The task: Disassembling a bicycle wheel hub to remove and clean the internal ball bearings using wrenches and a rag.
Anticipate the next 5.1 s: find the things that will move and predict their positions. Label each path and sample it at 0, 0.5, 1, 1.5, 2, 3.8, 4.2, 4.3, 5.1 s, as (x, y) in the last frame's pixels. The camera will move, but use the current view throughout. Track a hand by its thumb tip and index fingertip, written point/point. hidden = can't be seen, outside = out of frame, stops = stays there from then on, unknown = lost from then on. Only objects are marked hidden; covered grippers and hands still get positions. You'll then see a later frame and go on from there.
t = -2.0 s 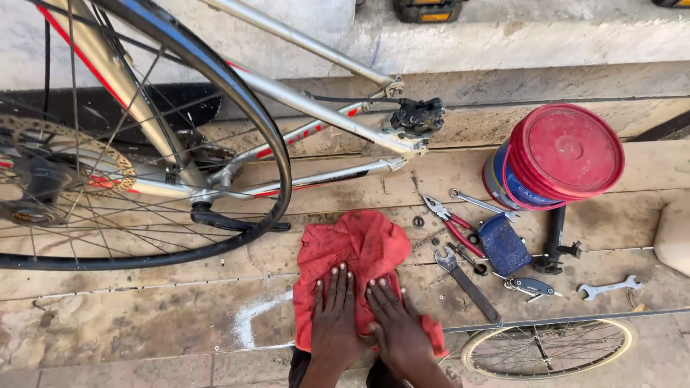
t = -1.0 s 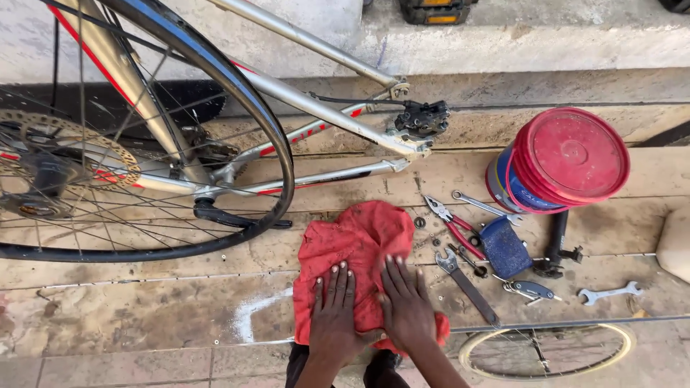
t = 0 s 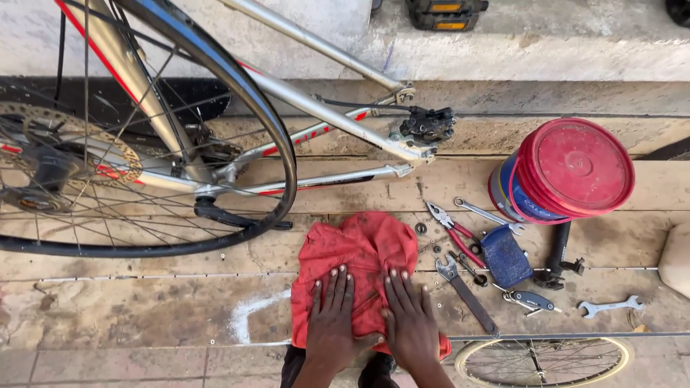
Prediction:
red rag: (361, 275) (366, 285) (382, 286) (379, 279) (377, 279) (391, 301) stops
white plastic degreaser jug: (677, 259) (677, 259) (677, 259) (677, 259) (677, 259) hidden (685, 374) outside outside
left hand: (387, 339)/(350, 275) (381, 318)/(352, 274) (375, 250)/(371, 224) (401, 294)/(393, 262) (398, 316)/(398, 287) outside/(321, 386) (363, 337)/(369, 329) (362, 341)/(368, 332) outside/(271, 344)
right hand: (384, 308)/(387, 276) (427, 282)/(422, 261) (455, 282)/(447, 290) (437, 281)/(444, 283) (439, 285)/(443, 281) unknown

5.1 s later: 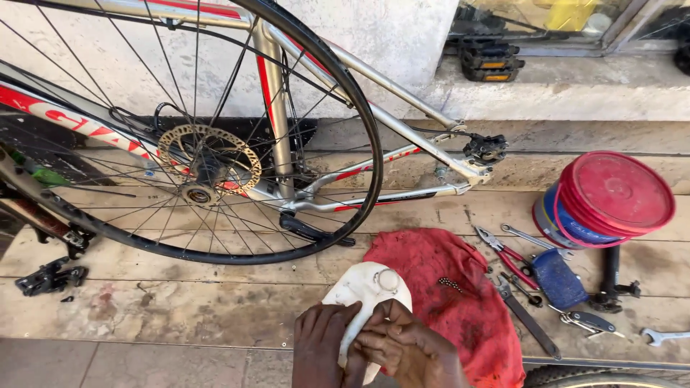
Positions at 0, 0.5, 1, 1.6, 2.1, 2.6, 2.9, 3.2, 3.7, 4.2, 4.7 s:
white plastic degreaser jug: (364, 307) (345, 326) (337, 314) (340, 309) (351, 315) (357, 317) (354, 316) (352, 315) (348, 315) (353, 313) (363, 300)
flat wrench with dark handle: (526, 318) (526, 318) (526, 318) (526, 318) (526, 318) (526, 318) hidden hidden hidden hidden (519, 300)
left hand: (357, 348)/(360, 305) (348, 329)/(336, 312) (350, 316)/(333, 309) (351, 317)/(335, 305) (353, 317)/(337, 306) (359, 317)/(343, 308) (359, 317)/(344, 308) (359, 316)/(345, 307) (357, 315)/(340, 312) (364, 309)/(353, 287) (364, 312)/(358, 278)
right hand: (397, 329)/(377, 311) (360, 289)/(372, 285) (357, 287)/(367, 294) (353, 286)/(365, 289) (365, 279)/(372, 272) (379, 281)/(375, 273) (370, 285)/(373, 278) (368, 288)/(370, 277) (370, 273)/(363, 275) (367, 279)/(369, 274) (533, 312)/(539, 301)

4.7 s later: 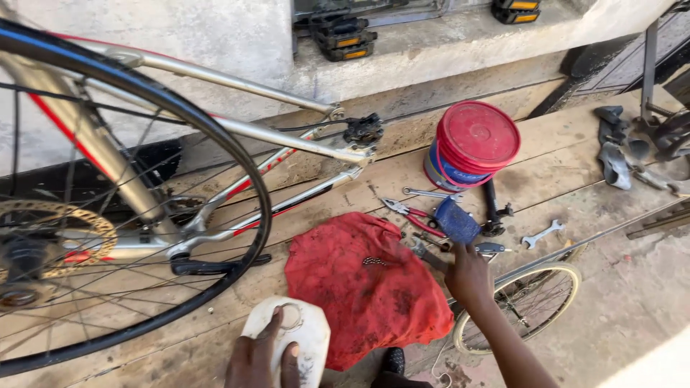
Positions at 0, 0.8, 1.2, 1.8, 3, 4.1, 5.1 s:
white plastic degreaser jug: (287, 339) (299, 343) (292, 359) (280, 363) (280, 349) (277, 363) (272, 355)
flat wrench with dark handle: (433, 259) (459, 266) (349, 333) (339, 336) (353, 310) (304, 303) (293, 298)
left hand: (294, 345)/(277, 312) (295, 336)/(294, 318) (299, 343)/(293, 320) (295, 342)/(294, 321) (306, 329)/(301, 315) (305, 323)/(288, 309) (302, 318)/(279, 319)
right hand: (447, 265)/(449, 253) (466, 297)/(467, 278) (370, 338)/(354, 338) (363, 338)/(338, 330) (374, 320)/(353, 312) (299, 305)/(319, 310) (305, 298)/(321, 311)

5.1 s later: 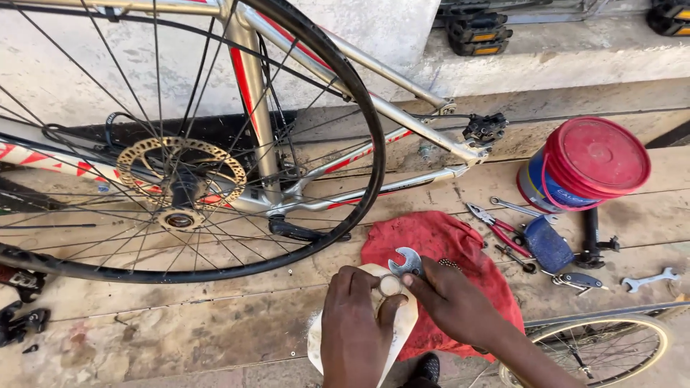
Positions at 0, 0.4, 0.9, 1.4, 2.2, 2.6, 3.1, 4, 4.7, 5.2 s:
white plastic degreaser jug: (367, 321) (369, 323) (365, 323) (367, 321) (367, 320) (363, 318) (357, 319) (378, 307) (417, 296) (404, 304)
flat wrench with dark handle: (416, 271) (416, 277) (393, 265) (390, 263) (405, 259) (405, 258) (400, 255) (462, 244) outside outside
left hand: (400, 294)/(377, 289) (397, 301)/(382, 289) (396, 302)/(378, 291) (397, 300)/(377, 296) (401, 295)/(378, 291) (397, 298)/(374, 263) (391, 302)/(375, 255) (399, 290)/(384, 258) (404, 264)/(386, 278) (392, 252)/(373, 264)
right hand: (404, 277)/(416, 293) (395, 284)/(417, 295) (392, 284)/(411, 286) (391, 283)/(408, 285) (394, 284)/(411, 287) (394, 281)/(413, 283) (393, 281)/(409, 288) (410, 271)/(406, 275) (667, 284)/(678, 276) (615, 272)/(617, 268)

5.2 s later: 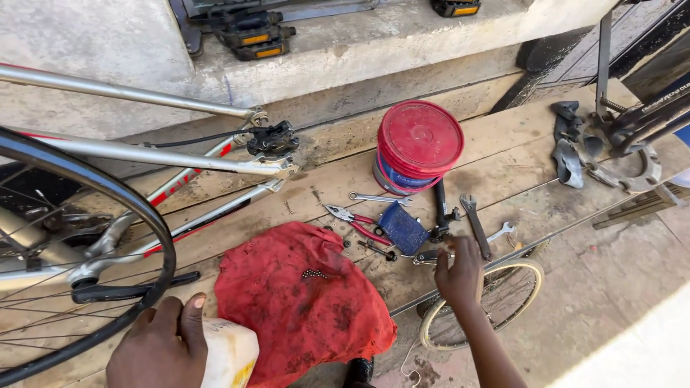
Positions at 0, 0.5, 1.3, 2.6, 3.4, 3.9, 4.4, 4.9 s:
white plastic degreaser jug: (221, 354) outside outside outside outside outside outside outside
folding multi-tool: (429, 258) (429, 258) (429, 258) (443, 249) (280, 353) (244, 359) (243, 357) (237, 359)
left hand: (196, 300)/(181, 318) (199, 317)/(195, 329) (203, 309)/(196, 326) (186, 362)/(189, 358) (189, 367)/(190, 358) (173, 374)/(185, 357) (183, 367)/(191, 359) (193, 366)/(198, 358)
right hand: (445, 249)/(447, 244) outside/(183, 329) outside/(196, 325) (435, 257)/(445, 245) (257, 368)/(252, 357) (223, 356)/(215, 363) (210, 371)/(219, 373) (209, 368)/(216, 385)

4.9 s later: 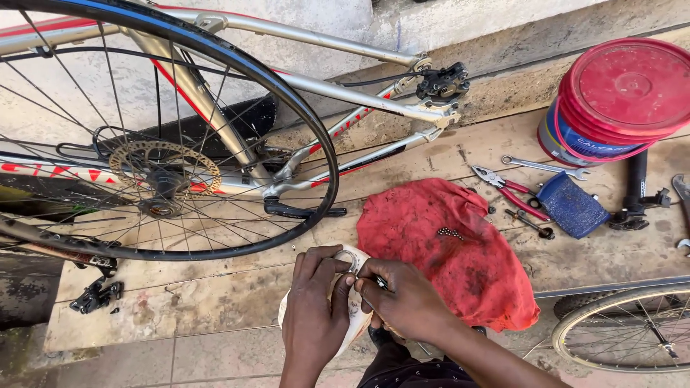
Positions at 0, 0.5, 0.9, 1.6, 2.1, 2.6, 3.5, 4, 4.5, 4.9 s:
white plastic degreaser jug: (334, 302) (332, 304) (331, 302) (312, 296) (299, 284) (299, 288) (298, 288) (300, 291) (297, 291) (293, 285)
folding multi-tool: (378, 282) (373, 285) (373, 282) (322, 288) (269, 272) (260, 277) (249, 281) (241, 285) (250, 285) (245, 282)
left hand: (346, 275)/(349, 271) (342, 274)/(346, 273) (340, 274)/(346, 273) (323, 274)/(335, 264) (314, 271)/(325, 263) (320, 273)/(329, 271) (315, 274)/(325, 266) (315, 275)/(325, 268) (315, 274)/(325, 272) (310, 271)/(323, 264)
right hand: (357, 281)/(361, 297) (351, 279)/(359, 302) (350, 278)/(358, 299) (361, 265)/(364, 281) (348, 257)/(351, 274) (334, 256)/(346, 273) (342, 257)/(346, 282) (338, 260)/(342, 284) (331, 254)/(341, 276) (341, 257)/(339, 277)

